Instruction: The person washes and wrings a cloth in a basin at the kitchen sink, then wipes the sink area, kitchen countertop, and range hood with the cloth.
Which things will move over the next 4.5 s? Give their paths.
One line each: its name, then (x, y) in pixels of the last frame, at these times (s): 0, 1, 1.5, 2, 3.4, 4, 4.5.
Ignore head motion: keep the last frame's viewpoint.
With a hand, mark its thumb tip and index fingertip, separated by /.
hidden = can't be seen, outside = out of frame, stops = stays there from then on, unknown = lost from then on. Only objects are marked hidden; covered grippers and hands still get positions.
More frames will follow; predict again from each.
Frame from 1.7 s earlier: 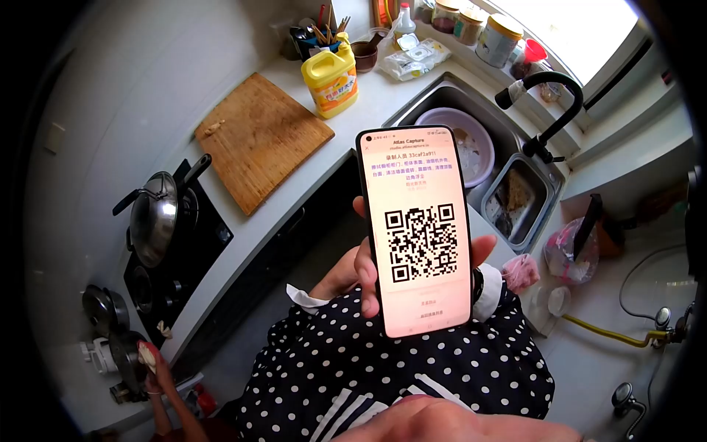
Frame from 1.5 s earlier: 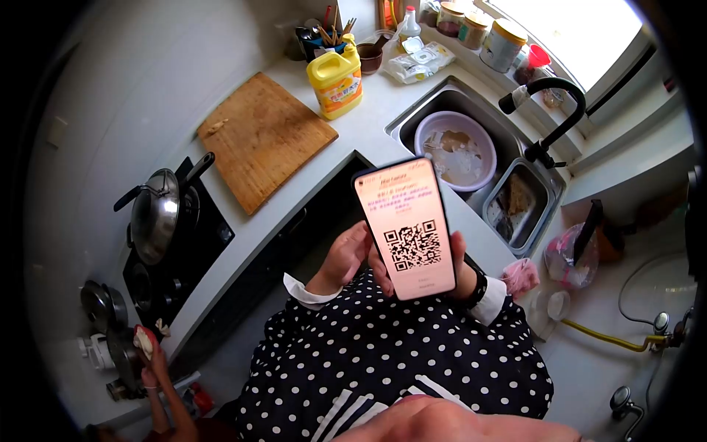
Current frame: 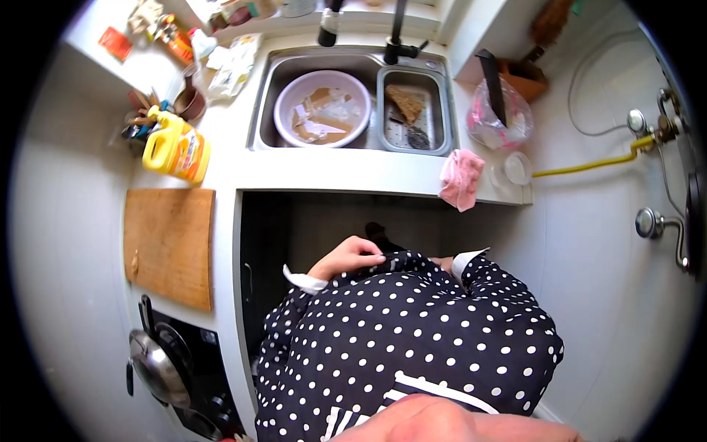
beige-grey cleaning cloth: (316, 122) (316, 122) (316, 122) (316, 122) (312, 101) (291, 87) (291, 75)
left hand: (378, 261)/(375, 263) (390, 264)/(385, 256) (391, 271)/(400, 275) (371, 269)/(373, 273) (236, 63)/(239, 64) (300, 99)/(298, 89) (290, 70)/(290, 75)
right hand: (437, 269)/(422, 247) (433, 289)/(418, 266) (417, 281)/(402, 267) (404, 261)/(408, 261) (316, 111)/(314, 110) (296, 86)/(296, 89) (306, 105)/(307, 99)

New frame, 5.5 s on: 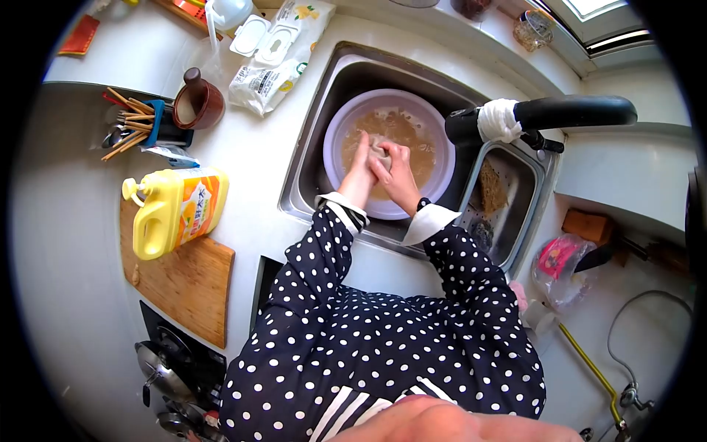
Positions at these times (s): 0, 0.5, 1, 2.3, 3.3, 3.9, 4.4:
beige-grey cleaning cloth: (379, 152) (382, 149) (371, 159) (420, 176) (396, 195) (400, 168) (407, 176)
left hand: (363, 133)/(382, 140) (370, 141)/(358, 139) (360, 142)/(378, 145) (402, 173)/(413, 166) (412, 204)/(411, 196) (397, 189)/(394, 180) (398, 196)/(397, 184)
right hand: (373, 161)/(382, 149) (403, 152)/(409, 145) (370, 182)/(368, 163) (429, 155)/(408, 149) (416, 186)/(398, 177) (403, 191)/(393, 166) (407, 187)/(401, 178)

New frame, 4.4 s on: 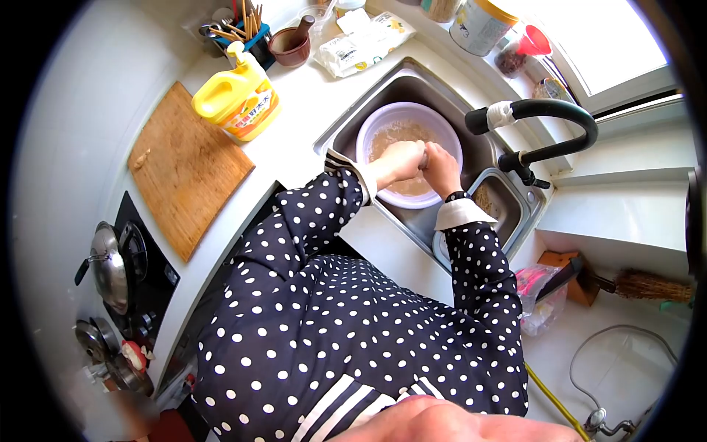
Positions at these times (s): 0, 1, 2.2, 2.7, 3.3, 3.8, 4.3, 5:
beige-grey cleaning cloth: (424, 159) (417, 167) (415, 148) (377, 167) (413, 198) (453, 204) (397, 198) (432, 230)
left hand: (415, 165)/(418, 156) (413, 170)/(416, 160) (406, 161)/(400, 143) (359, 139)/(369, 139) (410, 160)/(420, 169) (421, 225)/(430, 200) (368, 136)/(377, 137) (446, 273)/(461, 230)
right hand: (424, 161)/(422, 152) (423, 168)/(423, 161) (418, 163)/(416, 160) (418, 192)/(431, 186) (457, 216)/(456, 206) (444, 220)/(425, 208) (455, 227)/(445, 228) (457, 235)/(459, 222)

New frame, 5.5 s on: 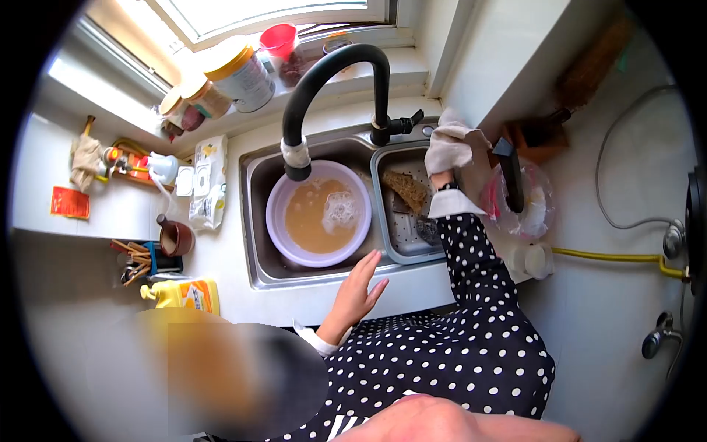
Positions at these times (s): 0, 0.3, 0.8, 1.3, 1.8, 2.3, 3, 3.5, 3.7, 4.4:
beige-grey cleaning cloth: (451, 141) (434, 106) (411, 102) (428, 108) (429, 106) (429, 104) (433, 124) (344, 163) (335, 125) (325, 101)
left hand: (387, 283)/(379, 254) (368, 270)/(362, 249) (386, 259)/(386, 243) (374, 266)/(372, 252) (376, 262)/(374, 249) (387, 262)/(387, 248) (378, 260)/(378, 247) (349, 163)/(347, 160) (335, 113)/(317, 111) (330, 104)/(325, 94)
right hand: (458, 135)/(462, 128) (429, 114)/(433, 105) (424, 114)/(420, 101) (432, 117)/(434, 110) (430, 120)/(431, 110) (431, 115)/(431, 104) (436, 119)/(433, 110) (359, 192)/(362, 164) (376, 210)/(376, 184) (418, 231)/(414, 213)

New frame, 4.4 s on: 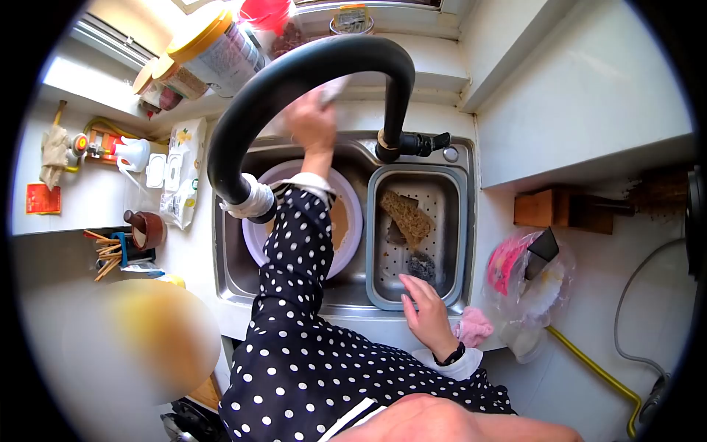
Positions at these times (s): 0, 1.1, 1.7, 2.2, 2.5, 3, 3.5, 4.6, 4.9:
beige-grey cleaning cloth: (320, 97) (350, 104) (351, 102) (357, 99) (407, 98) (416, 102) (341, 127) (228, 153) (216, 129)
left hand: (326, 102)/(322, 87) (383, 104)/(394, 89) (376, 107)/(394, 94) (375, 105)/(395, 90) (415, 106)/(439, 98) (422, 102)/(452, 101) (352, 129)/(362, 112) (218, 137)/(211, 130) (205, 113)/(199, 108)
right hand: (405, 299)/(405, 276) (415, 296)/(415, 276) (410, 296)/(409, 277) (401, 296)/(399, 275) (405, 297)/(404, 277) (404, 299)/(403, 279) (412, 330)/(415, 312) (377, 327)/(371, 311) (331, 319)/(323, 302)

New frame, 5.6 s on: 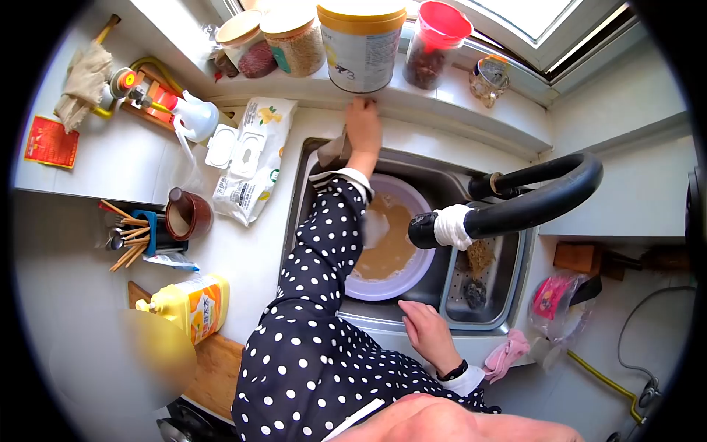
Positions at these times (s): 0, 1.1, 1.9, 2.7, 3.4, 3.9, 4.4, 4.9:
beige-grey cleaning cloth: (345, 135) (355, 133) (411, 136) (383, 156) (327, 153) (368, 132) (470, 186) (457, 196)
left hand: (375, 110)/(376, 105) (346, 108)/(328, 99) (419, 145)/(420, 133) (374, 153)/(381, 142) (332, 157)/(331, 155) (367, 128)/(362, 125) (470, 185)/(470, 173) (446, 200)/(448, 191)
right hand: (407, 321)/(404, 304) (417, 325)/(414, 310) (415, 317)/(412, 303) (393, 324)/(388, 309) (396, 327)/(392, 312) (418, 338)/(418, 323) (429, 350)/(432, 336) (467, 353)/(470, 339)

